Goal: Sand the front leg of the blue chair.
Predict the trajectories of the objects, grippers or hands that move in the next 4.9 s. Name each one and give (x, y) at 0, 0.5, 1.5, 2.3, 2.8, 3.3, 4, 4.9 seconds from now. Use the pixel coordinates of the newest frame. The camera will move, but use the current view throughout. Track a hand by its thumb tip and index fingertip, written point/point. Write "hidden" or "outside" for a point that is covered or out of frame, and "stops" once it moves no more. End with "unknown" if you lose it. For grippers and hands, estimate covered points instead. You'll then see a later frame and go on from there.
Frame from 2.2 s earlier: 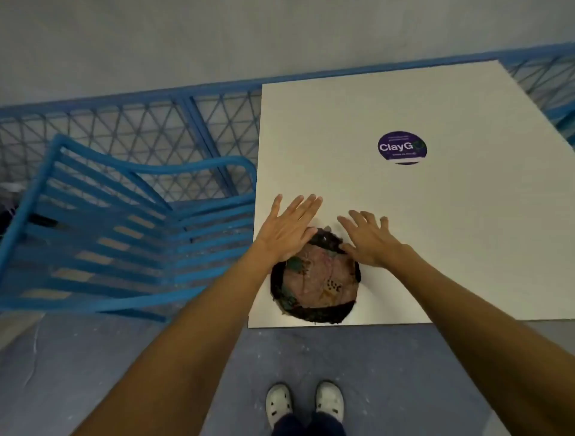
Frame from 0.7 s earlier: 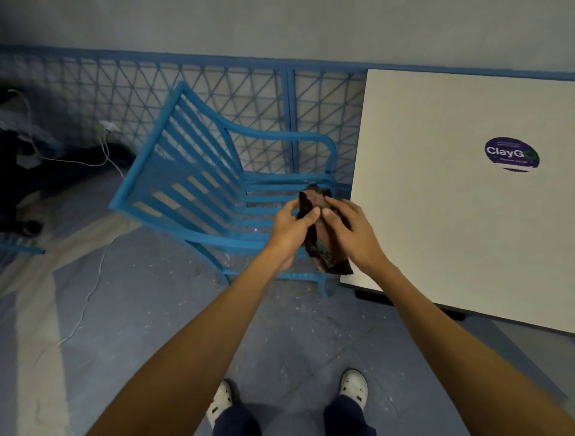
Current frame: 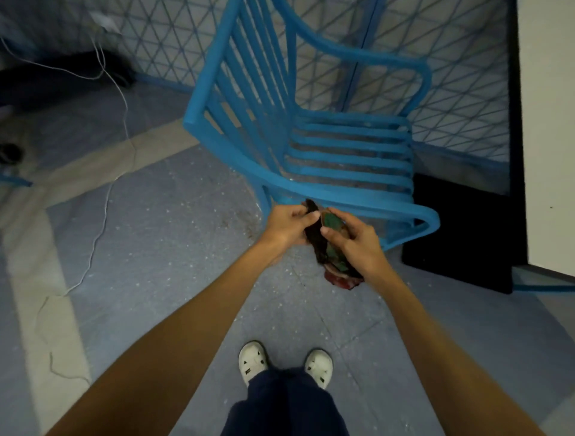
round brown pad with black edge (sandpaper): (332, 246) (317, 246) (300, 240) (294, 235) (295, 233) (280, 230) (286, 229) (316, 235)
left hand: (316, 214)/(317, 217) (303, 231)/(305, 233) (270, 217)/(262, 216) (269, 216)/(270, 206) stops
right hand: (321, 230)/(326, 209) (310, 239)/(313, 225) (297, 232)/(296, 222) (292, 235)/(290, 221) (291, 236)/(290, 224) (278, 234)/(277, 222) (284, 238)/(281, 224) (315, 245)/(315, 231)

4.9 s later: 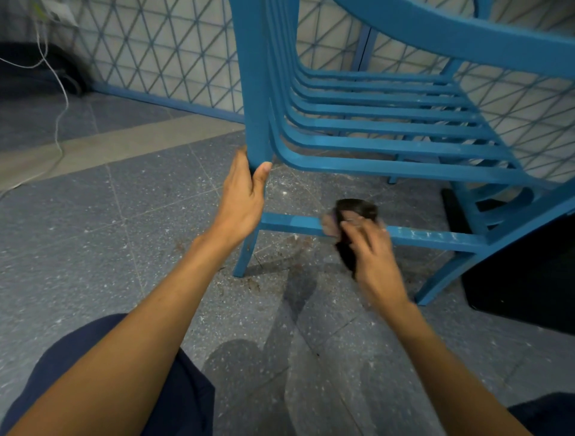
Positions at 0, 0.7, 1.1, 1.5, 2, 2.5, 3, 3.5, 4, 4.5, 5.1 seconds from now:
round brown pad with black edge (sandpaper): (351, 229) (324, 236) (348, 239) (371, 213) (382, 227) (354, 242) (322, 220) (338, 222) (390, 227) (405, 234) (406, 230)
left hand: (268, 160)/(265, 155) (321, 225)/(323, 193) (367, 230)/(337, 211) (374, 214)/(386, 178) (358, 209)/(354, 187) (377, 241)/(362, 219) (347, 214)/(337, 201) (352, 217)/(346, 204) (412, 245)/(412, 218) (431, 214)/(416, 215) (461, 247)/(440, 204)
right hand: (348, 253)/(349, 222) (324, 211)/(318, 200) (417, 200)/(404, 194) (410, 210)/(404, 204) (402, 191)/(409, 189) (460, 232)/(465, 239) (477, 209)/(478, 206) (478, 206)/(479, 200) stops

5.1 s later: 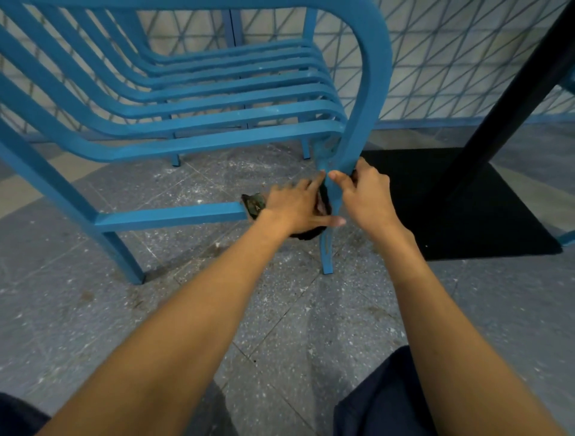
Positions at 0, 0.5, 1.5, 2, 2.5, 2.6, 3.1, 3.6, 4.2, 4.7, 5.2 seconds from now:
round brown pad with black edge (sandpaper): (289, 211) (250, 214) (253, 216) (182, 217) (201, 215) (203, 215) (173, 219) (154, 216) (5, 226) (101, 238) (58, 202)
left hand: (340, 215)/(318, 175) (272, 211)/(268, 190) (288, 196)/(272, 203) (208, 216)/(199, 201) (245, 210)/(235, 200) (231, 213)/(227, 195) (207, 199)/(205, 204) (165, 222)/(173, 201) outside (88, 218)/(89, 213) (50, 185)/(49, 163)
right hand: (333, 168)/(341, 162) (333, 169)/(340, 162) (334, 167)/(340, 160) (333, 169)/(341, 186) (260, 212)/(252, 192) (252, 218)/(250, 192) (262, 222)/(248, 195) (261, 221)/(251, 198) (192, 219)/(215, 201) (125, 221)/(105, 208) (125, 219)/(110, 216)

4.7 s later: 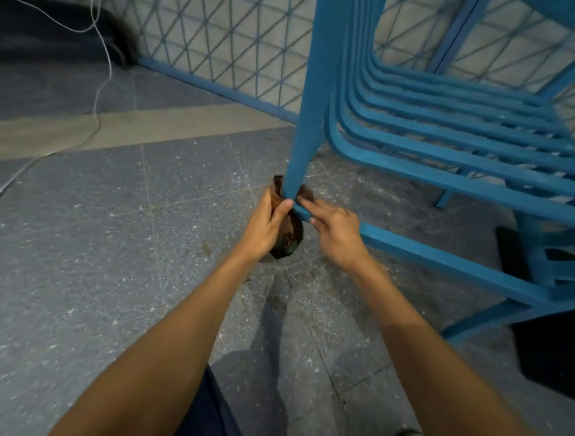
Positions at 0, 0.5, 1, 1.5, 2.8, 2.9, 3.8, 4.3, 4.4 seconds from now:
round brown pad with black edge (sandpaper): (287, 223) (296, 183) (269, 239) (291, 216) (302, 259) (310, 244) (317, 226) (293, 264) (281, 263)
left hand: (288, 199)/(287, 194) (308, 167)/(303, 143) (273, 244)/(275, 211) (288, 228)/(290, 196) (292, 253)/(302, 247) (299, 253)/(308, 244) (327, 234)/(327, 203) (293, 269)/(293, 248) (277, 264)/(280, 256)
right hand: (312, 216)/(299, 195) (317, 216)/(303, 205) (308, 212)/(305, 194) (312, 211)/(309, 194) (346, 219)/(344, 202) stops

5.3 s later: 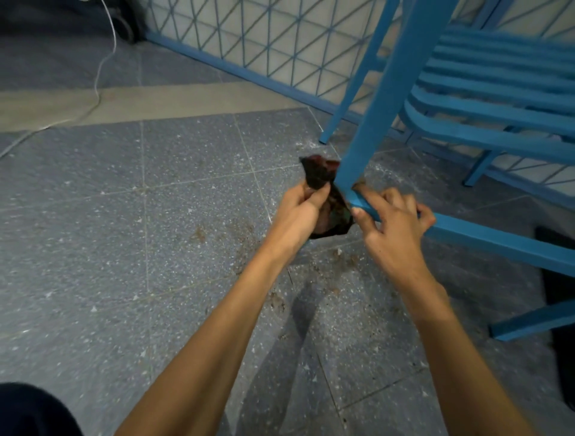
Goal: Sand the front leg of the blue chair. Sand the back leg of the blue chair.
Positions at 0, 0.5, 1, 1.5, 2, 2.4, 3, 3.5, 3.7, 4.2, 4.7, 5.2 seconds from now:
round brown pad with black edge (sandpaper): (327, 200) (304, 246) (342, 189) (295, 255) (322, 308) (289, 267) (291, 267) (293, 238) (296, 239) (366, 250) (527, 380) outside
left hand: (325, 185)/(338, 186) (301, 250)/(301, 224) (341, 172)/(348, 162) (299, 253)/(298, 233) (343, 281)/(336, 288) (290, 220)/(302, 203) (346, 201)/(344, 178) (338, 182)/(312, 171) (307, 156)/(283, 155) (401, 167)/(387, 163) (489, 244)/(486, 219) (510, 255)/(480, 220)
right hand: (358, 207)/(355, 185) (353, 204)/(352, 182) (363, 210)/(359, 186) (364, 199)/(373, 188) (303, 295)/(313, 271) (298, 256)/(293, 247) (305, 245)/(298, 241) (305, 221)/(307, 206) (306, 225)/(308, 211) (381, 232)/(382, 217) (518, 323)/(507, 322) outside

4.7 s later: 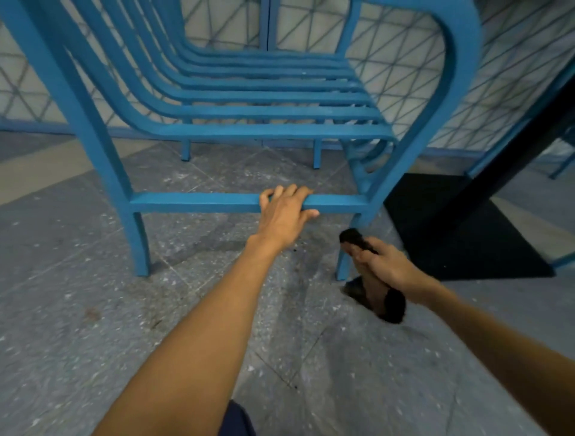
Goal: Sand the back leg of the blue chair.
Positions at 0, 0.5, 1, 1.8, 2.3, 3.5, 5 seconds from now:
round brown pad with black edge (sandpaper): (373, 280) (383, 209) (368, 245) (357, 248) (361, 218) (354, 233) (339, 231)
left hand: (317, 207)/(311, 191) (329, 209)/(309, 192) (334, 211)/(311, 192) (334, 208)/(313, 192) (336, 209)/(313, 192) (334, 210)/(311, 191) (345, 222)/(344, 214)
right hand: (355, 248)/(351, 251) (386, 218)/(380, 196) (359, 255)/(353, 242) (355, 255)/(358, 220) (351, 227)/(374, 204) (339, 236)/(354, 215) (375, 237)/(371, 215)

